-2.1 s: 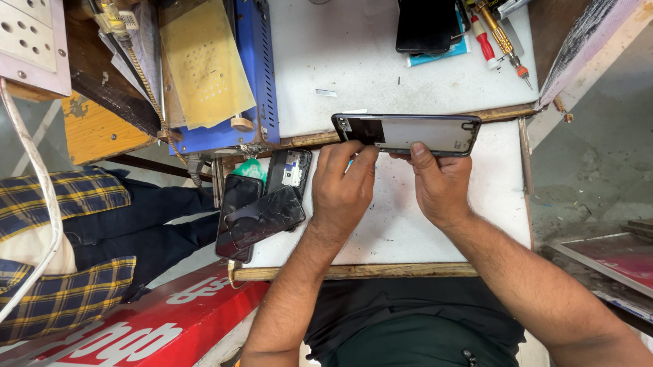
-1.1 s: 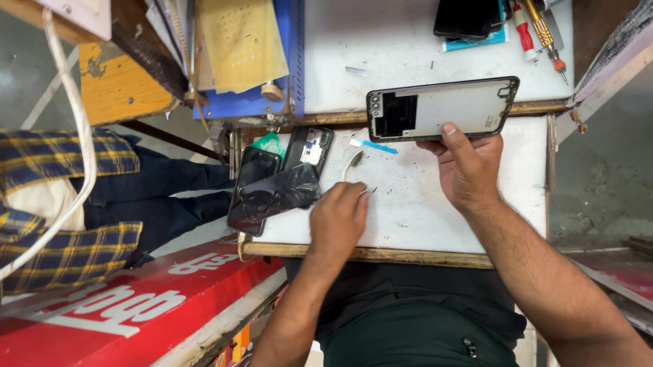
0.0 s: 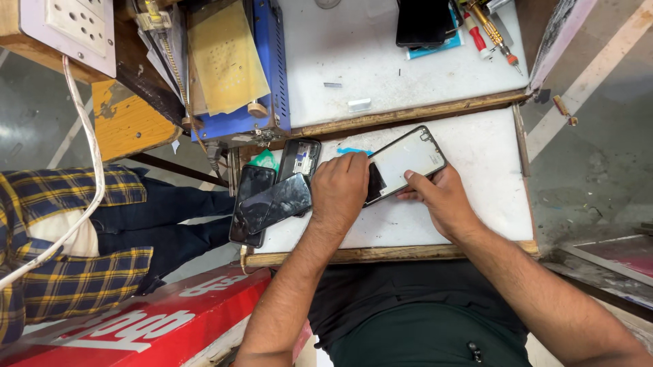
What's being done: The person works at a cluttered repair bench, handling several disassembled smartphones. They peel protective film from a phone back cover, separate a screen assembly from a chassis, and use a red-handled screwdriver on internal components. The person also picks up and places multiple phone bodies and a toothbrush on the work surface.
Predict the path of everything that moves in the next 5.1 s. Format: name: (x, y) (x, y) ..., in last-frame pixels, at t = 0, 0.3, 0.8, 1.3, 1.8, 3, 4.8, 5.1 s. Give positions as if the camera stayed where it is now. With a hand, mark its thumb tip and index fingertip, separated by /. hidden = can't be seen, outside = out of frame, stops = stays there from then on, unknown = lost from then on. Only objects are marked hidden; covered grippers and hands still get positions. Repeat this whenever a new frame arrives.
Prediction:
phone back cover with grey lining: (402, 165) (402, 167) (403, 165) (399, 165) (416, 212) (402, 175) (444, 165) (444, 165)
opened phone body with screen and battery: (276, 203) (276, 203) (276, 203) (276, 203) (276, 203) (270, 186) (382, 191) (382, 191)
left hand: (366, 162)/(362, 161) (368, 163)/(364, 157) (371, 159)/(369, 151) (363, 189)/(351, 163) (383, 203)/(382, 174) (259, 199)/(259, 184) (328, 97)/(327, 96) (333, 96)/(328, 94)
right hand: (408, 174)/(404, 167) (410, 176)/(406, 168) (409, 175)/(407, 166) (417, 172)/(414, 159) (428, 211)/(408, 180) (422, 184)/(422, 148) outside (511, 175)/(506, 157)

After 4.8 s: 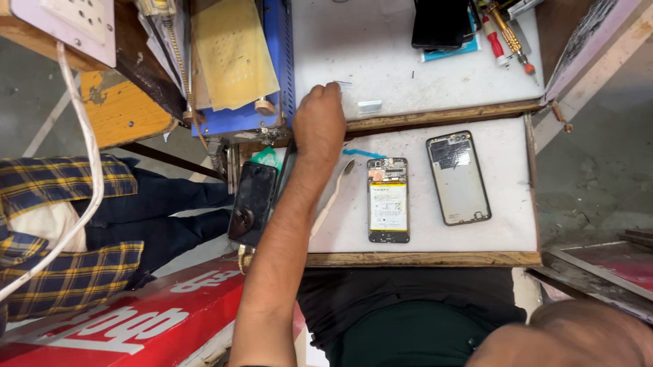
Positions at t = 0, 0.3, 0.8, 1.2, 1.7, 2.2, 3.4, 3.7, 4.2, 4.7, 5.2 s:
left hand: (334, 96)/(334, 94) (340, 95)/(335, 92) (455, 179)/(446, 173) (441, 179)/(442, 166) (447, 173)/(443, 165) (453, 166)/(454, 163) (469, 170)/(465, 166) (470, 170)/(464, 164) (469, 175)/(471, 166) (470, 178)/(468, 169) (465, 175)/(472, 164)
right hand: outside (524, 188)/(519, 170) (482, 193)/(493, 162) (477, 185)/(478, 163) (464, 166)/(463, 157) (469, 158)/(471, 153) (482, 167)/(474, 158) (480, 167)/(475, 158) (483, 167)/(476, 158) (485, 165)/(471, 157) (481, 163)/(474, 156)

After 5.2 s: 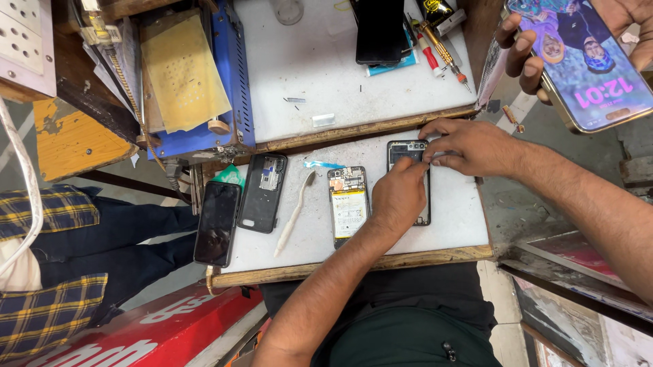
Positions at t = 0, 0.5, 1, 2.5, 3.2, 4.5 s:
phone back cover with grey lining: (411, 180) (410, 178) (412, 179) (399, 163) (402, 175) (406, 163)
gold iPhone: (578, 57) (578, 57) (578, 57) (578, 57) (344, 106) (336, 77)
left hand: (420, 177)/(426, 167) (432, 196)/(430, 170) (427, 186)/(432, 173) (531, 133)/(531, 130) (313, 105)/(315, 111) (415, 186)/(420, 180)
right hand: (432, 165)/(425, 159) (434, 165)/(428, 161) (437, 169)/(428, 164) (424, 169)/(416, 153) (426, 180)/(425, 167) (437, 176)/(431, 168)

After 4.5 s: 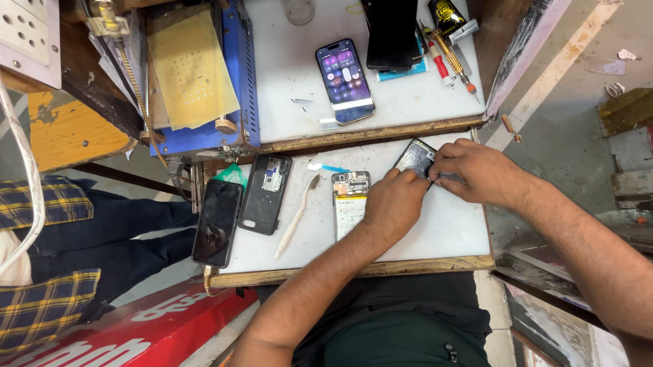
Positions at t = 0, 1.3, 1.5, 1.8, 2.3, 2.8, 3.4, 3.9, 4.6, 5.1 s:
phone back cover with grey lining: (410, 170) (408, 174) (409, 174) (410, 174) (406, 184) stops
black smartphone with charging lead: (217, 223) (217, 223) (217, 223) (217, 223) (217, 223) (217, 223) (220, 213) (229, 255) (253, 250) (251, 252)
left hand: (418, 193)/(423, 188) (429, 198)/(426, 187) (428, 196)/(427, 188) (425, 198)/(425, 189) (339, 206)/(338, 194) (245, 242)/(234, 231) (240, 223)/(205, 203) (249, 265)/(196, 255) (248, 276)/(236, 248) (259, 270)/(237, 247)
right hand: (439, 185)/(434, 177) (439, 185)/(433, 178) (439, 186)/(434, 179) (437, 186)/(432, 180) (439, 185)/(429, 181) (452, 181)/(432, 178) (473, 196)/(458, 191) (273, 256)/(248, 252) (282, 235)/(253, 242) (283, 235)/(255, 244)

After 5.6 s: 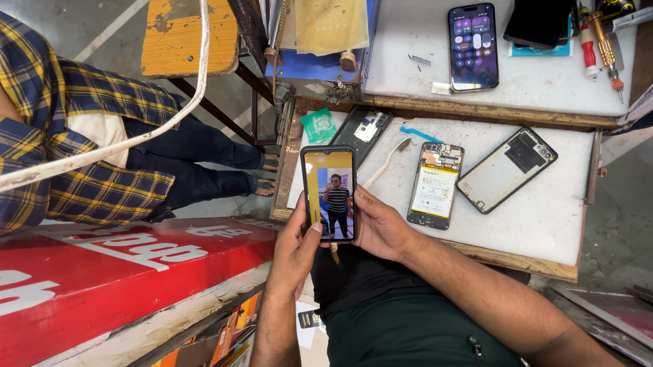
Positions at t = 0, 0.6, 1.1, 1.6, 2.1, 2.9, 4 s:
black smartphone with charging lead: (330, 194) (330, 188) (328, 193) (318, 211) (326, 201) (326, 199) (294, 161)
left hand: (319, 224)/(311, 189) (317, 216)/(314, 183) (318, 219)/(311, 187) (299, 205)/(300, 187) (309, 198)/(305, 175) (323, 199)/(293, 173) (308, 178)/(280, 128)
right hand: (358, 191)/(330, 183) (361, 184)/(331, 177) (359, 190)/(328, 183) (355, 199)/(316, 200) (364, 191)/(326, 189) (369, 191)/(328, 190) (498, 230)/(500, 206)

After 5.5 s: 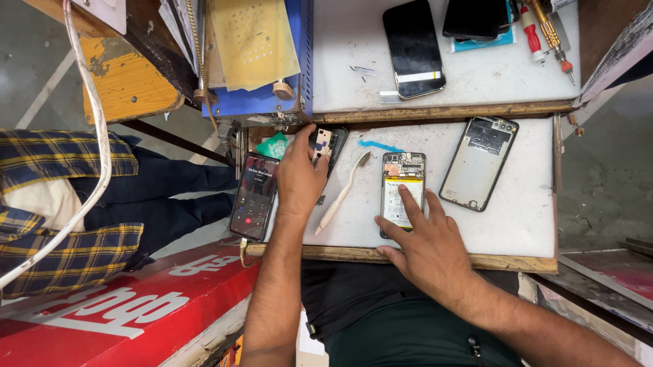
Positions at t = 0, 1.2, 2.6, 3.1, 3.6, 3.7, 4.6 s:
gold iPhone: (414, 49) (414, 49) (414, 49) (412, 43) (408, 136) (421, 181) (428, 225)
small motherboard cover plate: (322, 144) (311, 162) (406, 168) hidden hidden hidden (407, 166)
left hand: (327, 159)/(313, 127) (308, 164)/(295, 142) (394, 159)/(398, 152) (445, 82)/(427, 47) (355, 160)/(391, 127) (362, 197)/(404, 166) (367, 247)/(411, 210)
right hand: (381, 254)/(376, 217) (419, 179)/(415, 164) (441, 178)/(433, 167) (458, 170)/(447, 159) (456, 175)/(461, 146) (457, 184)/(470, 141) (465, 216)/(469, 178)

